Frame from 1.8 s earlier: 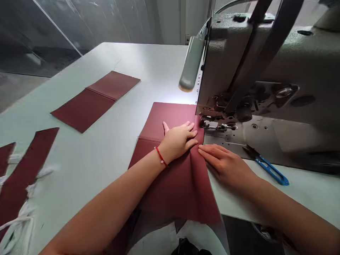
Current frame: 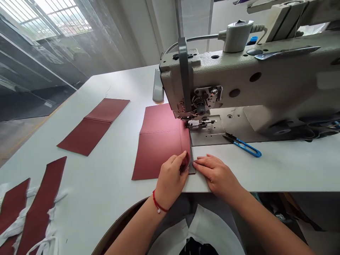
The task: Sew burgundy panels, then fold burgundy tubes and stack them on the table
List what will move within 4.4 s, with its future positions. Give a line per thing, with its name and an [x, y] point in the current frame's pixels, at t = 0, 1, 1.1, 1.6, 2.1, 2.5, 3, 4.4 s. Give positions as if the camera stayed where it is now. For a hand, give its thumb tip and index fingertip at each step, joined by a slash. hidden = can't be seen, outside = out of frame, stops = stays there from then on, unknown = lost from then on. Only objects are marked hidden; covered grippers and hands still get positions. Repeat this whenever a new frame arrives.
burgundy seamed panel: [162, 142] [165, 142] [166, 142] [165, 141] [160, 141] [161, 139] [160, 131] [159, 117]
left hand: [184, 166]/[189, 154] [190, 173]/[194, 172] [190, 174]/[194, 173] [187, 179]/[195, 176] [186, 136]/[185, 129] [187, 143]/[187, 131] [186, 134]/[186, 126] [187, 135]/[185, 138]
right hand: [205, 170]/[189, 165] [205, 178]/[193, 176] [205, 178]/[194, 175] [202, 178]/[190, 174] [202, 179]/[189, 174] [200, 181]/[191, 174] [199, 165]/[189, 161] [191, 142]/[185, 140]

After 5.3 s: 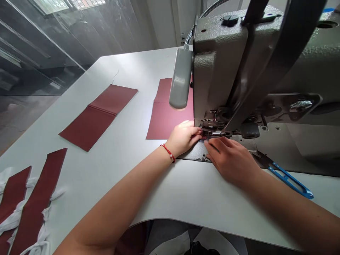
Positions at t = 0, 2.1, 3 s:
burgundy seamed panel: [169, 113] [165, 104] [126, 239]
blue thread snips: [284, 177] hidden outside
left hand: [203, 134]/[202, 136] [194, 128]/[194, 117] outside

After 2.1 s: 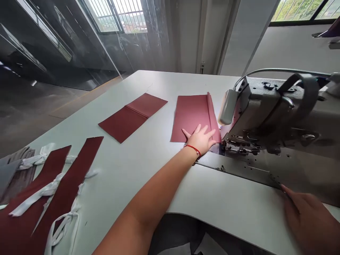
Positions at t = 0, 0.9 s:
burgundy seamed panel: [194, 118] [175, 208]
left hand: [216, 141]/[215, 133] outside/[207, 235]

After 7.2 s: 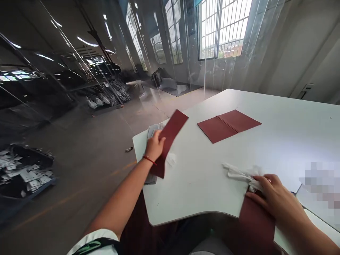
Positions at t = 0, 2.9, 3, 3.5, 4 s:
burgundy seamed panel: [228, 125] [256, 141] [280, 165] [329, 221] [329, 221]
long burgundy strip: [257, 223] hidden hidden hidden outside
left hand: [165, 141]/[164, 134] [240, 160]/[240, 161] [256, 190]/[258, 192] outside unknown

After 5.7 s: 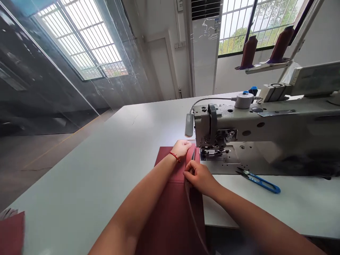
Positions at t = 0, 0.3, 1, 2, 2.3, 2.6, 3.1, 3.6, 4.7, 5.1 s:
burgundy seamed panel: [173, 195] [173, 195] [173, 195] [173, 195] [173, 195] [173, 195] [174, 185] [177, 192] [183, 188] [185, 190]
long burgundy strip: [193, 198] [183, 194] [194, 243] [185, 225] [193, 196] [193, 190] [194, 196] [194, 201] [196, 202] [199, 203]
left hand: [190, 138]/[189, 151] [192, 144]/[193, 150] [196, 204]/[206, 210] [192, 174]/[192, 178] [195, 147]/[191, 150] [194, 152]/[194, 154] [194, 155]/[196, 153] [196, 168]/[199, 159] [203, 162]/[206, 156] [204, 161]/[207, 156]
right hand: [184, 173]/[187, 174] [191, 169]/[194, 164] [198, 222]/[202, 244] [187, 200]/[194, 203] [193, 160]/[194, 163] [195, 159]/[194, 163] [199, 175]/[202, 180] [204, 189]/[200, 190] [210, 192]/[203, 190] [211, 193]/[205, 191]

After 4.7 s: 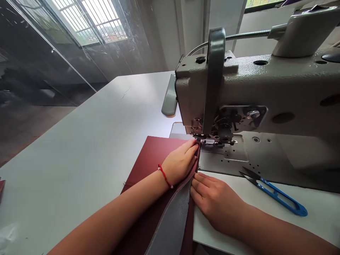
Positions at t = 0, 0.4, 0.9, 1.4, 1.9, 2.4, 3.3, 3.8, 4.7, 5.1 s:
long burgundy strip: [175, 209] [177, 212] [178, 211] [181, 210] [182, 207] [182, 201] [186, 227] [186, 237] [189, 234] [189, 233]
left hand: [194, 155]/[200, 147] [196, 154]/[202, 147] [196, 154]/[202, 146] [195, 154]/[200, 149] [196, 154]/[199, 148] [193, 156]/[198, 150] [191, 181]/[203, 177] [192, 201]/[205, 198] [191, 205]/[203, 196] [191, 203]/[201, 196]
right hand: [197, 198]/[189, 191] [198, 199]/[191, 193] [199, 197]/[192, 194] [199, 197]/[191, 192] [200, 197]/[192, 193] [195, 198]/[191, 194] [210, 248]/[188, 218] [209, 224]/[193, 226] [205, 232]/[189, 225] [206, 236]/[191, 221]

